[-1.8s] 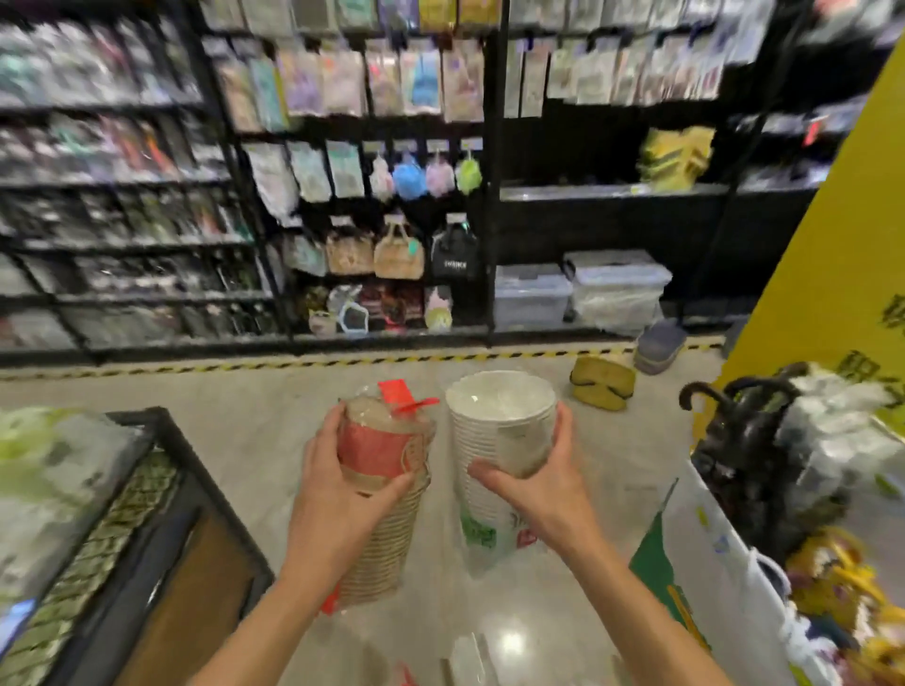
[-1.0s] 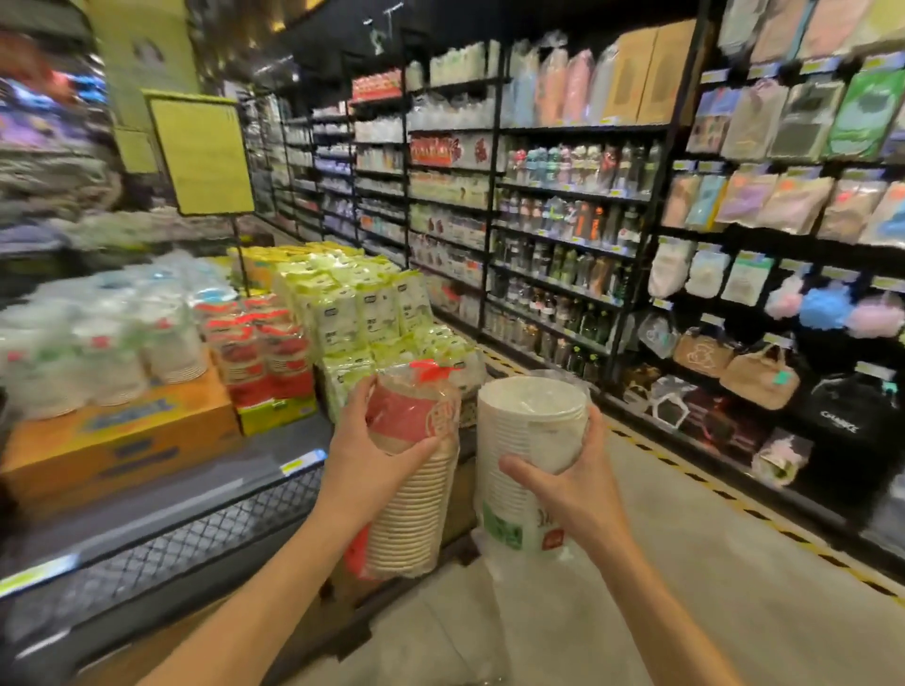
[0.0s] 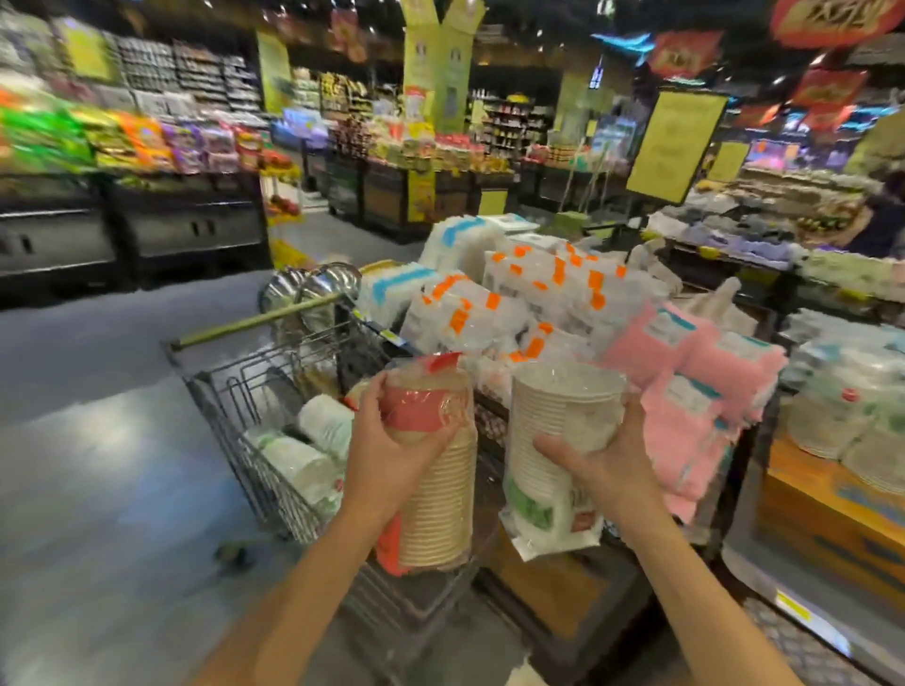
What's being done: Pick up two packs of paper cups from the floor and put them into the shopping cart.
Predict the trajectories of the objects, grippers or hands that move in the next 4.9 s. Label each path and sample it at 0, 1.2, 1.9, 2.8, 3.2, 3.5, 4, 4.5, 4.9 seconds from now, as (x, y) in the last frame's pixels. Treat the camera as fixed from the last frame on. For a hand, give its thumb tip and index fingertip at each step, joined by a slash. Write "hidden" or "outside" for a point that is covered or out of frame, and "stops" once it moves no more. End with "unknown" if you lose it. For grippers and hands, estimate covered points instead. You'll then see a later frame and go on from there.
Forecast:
brown paper cup pack with red label: (428, 467) (380, 477) (410, 551) (406, 540) stops
white paper cup pack with green label: (559, 455) (424, 436) (431, 507) (438, 513) stops
left hand: (464, 430)/(399, 371) (377, 431)/(332, 449) (402, 512)/(370, 523) (501, 388)/(501, 370) (627, 485)/(650, 472) outside unknown
right hand: (539, 444)/(606, 382) (399, 426)/(427, 402) (415, 494)/(433, 468) (529, 393)/(540, 379) (690, 543)/(728, 545) outside unknown

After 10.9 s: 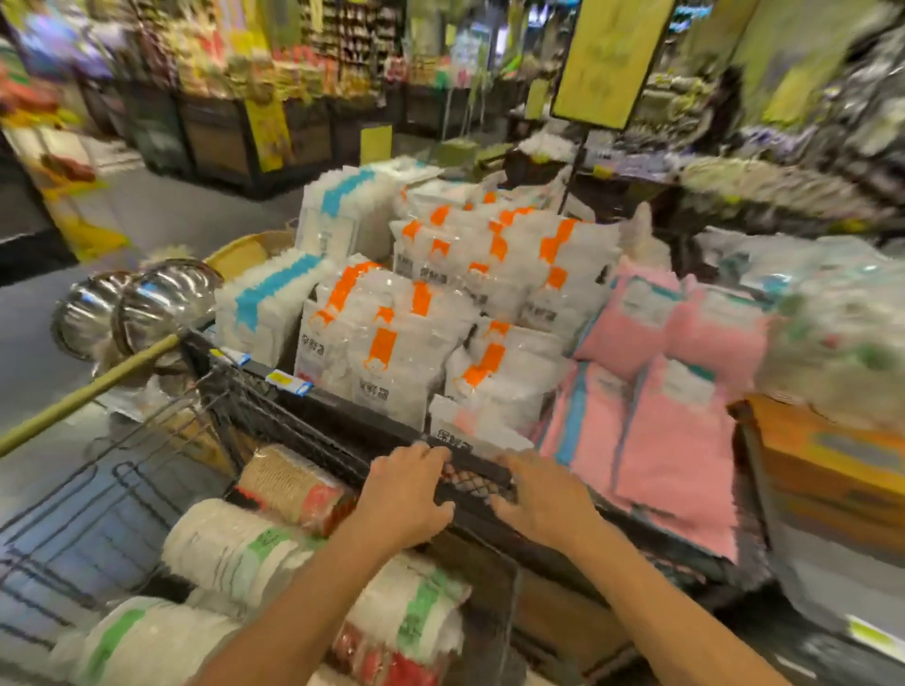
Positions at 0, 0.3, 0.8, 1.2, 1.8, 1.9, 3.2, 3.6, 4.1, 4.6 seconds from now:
left hand: (459, 499)/(452, 449) (642, 602)/(632, 538) outside unknown
right hand: (491, 493)/(495, 451) (723, 627)/(721, 588) outside unknown

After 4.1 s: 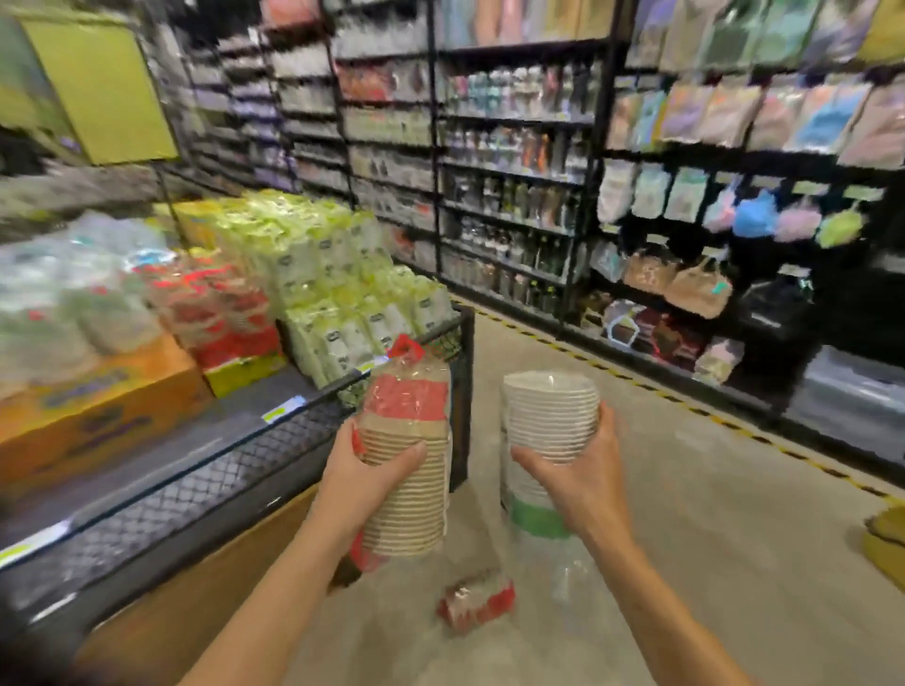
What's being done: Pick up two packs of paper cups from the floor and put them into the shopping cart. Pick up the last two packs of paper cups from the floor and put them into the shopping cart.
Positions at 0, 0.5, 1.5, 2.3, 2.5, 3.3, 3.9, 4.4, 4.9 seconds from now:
brown paper cup pack with red label: (404, 460) outside hidden hidden outside hidden hidden hidden hidden
white paper cup pack with green label: (549, 467) (88, 631) hidden outside outside outside stops
left hand: (432, 456)/(393, 421) outside unknown
right hand: (513, 453)/(586, 404) outside/(98, 490) unknown

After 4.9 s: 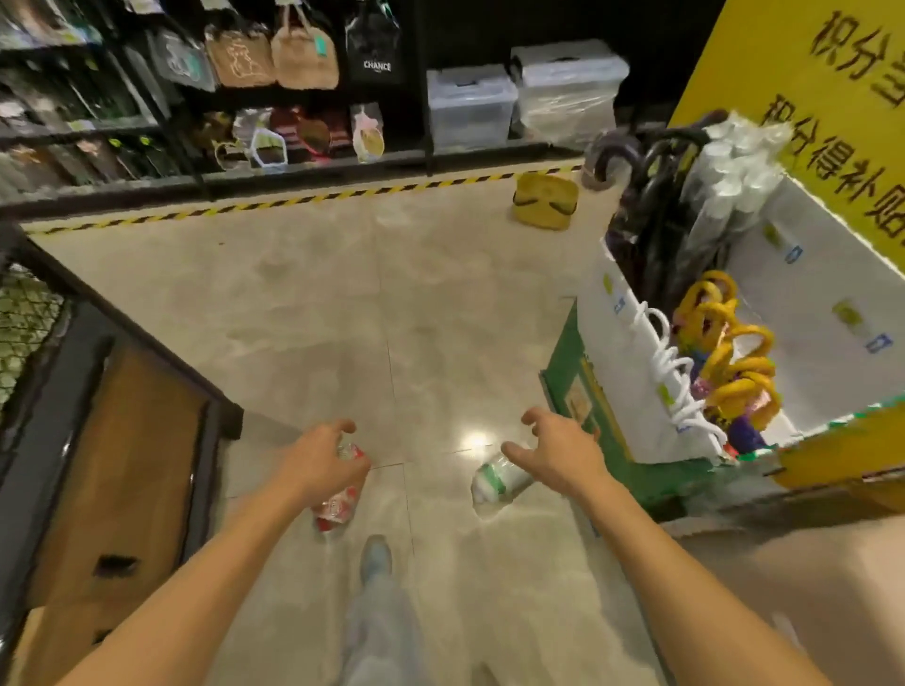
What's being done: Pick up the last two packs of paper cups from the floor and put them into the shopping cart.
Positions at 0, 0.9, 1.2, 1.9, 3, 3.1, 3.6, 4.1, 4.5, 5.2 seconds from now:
brown paper cup pack with red label: (341, 491) (344, 478) (346, 474) (230, 295) hidden hidden hidden hidden hidden hidden
white paper cup pack with green label: (502, 478) (502, 470) (501, 473) (339, 292) hidden hidden hidden hidden hidden hidden
right hand: (501, 443)/(522, 420) (497, 448)/(531, 449) (492, 453)/(527, 446) (325, 288)/(359, 229) unknown

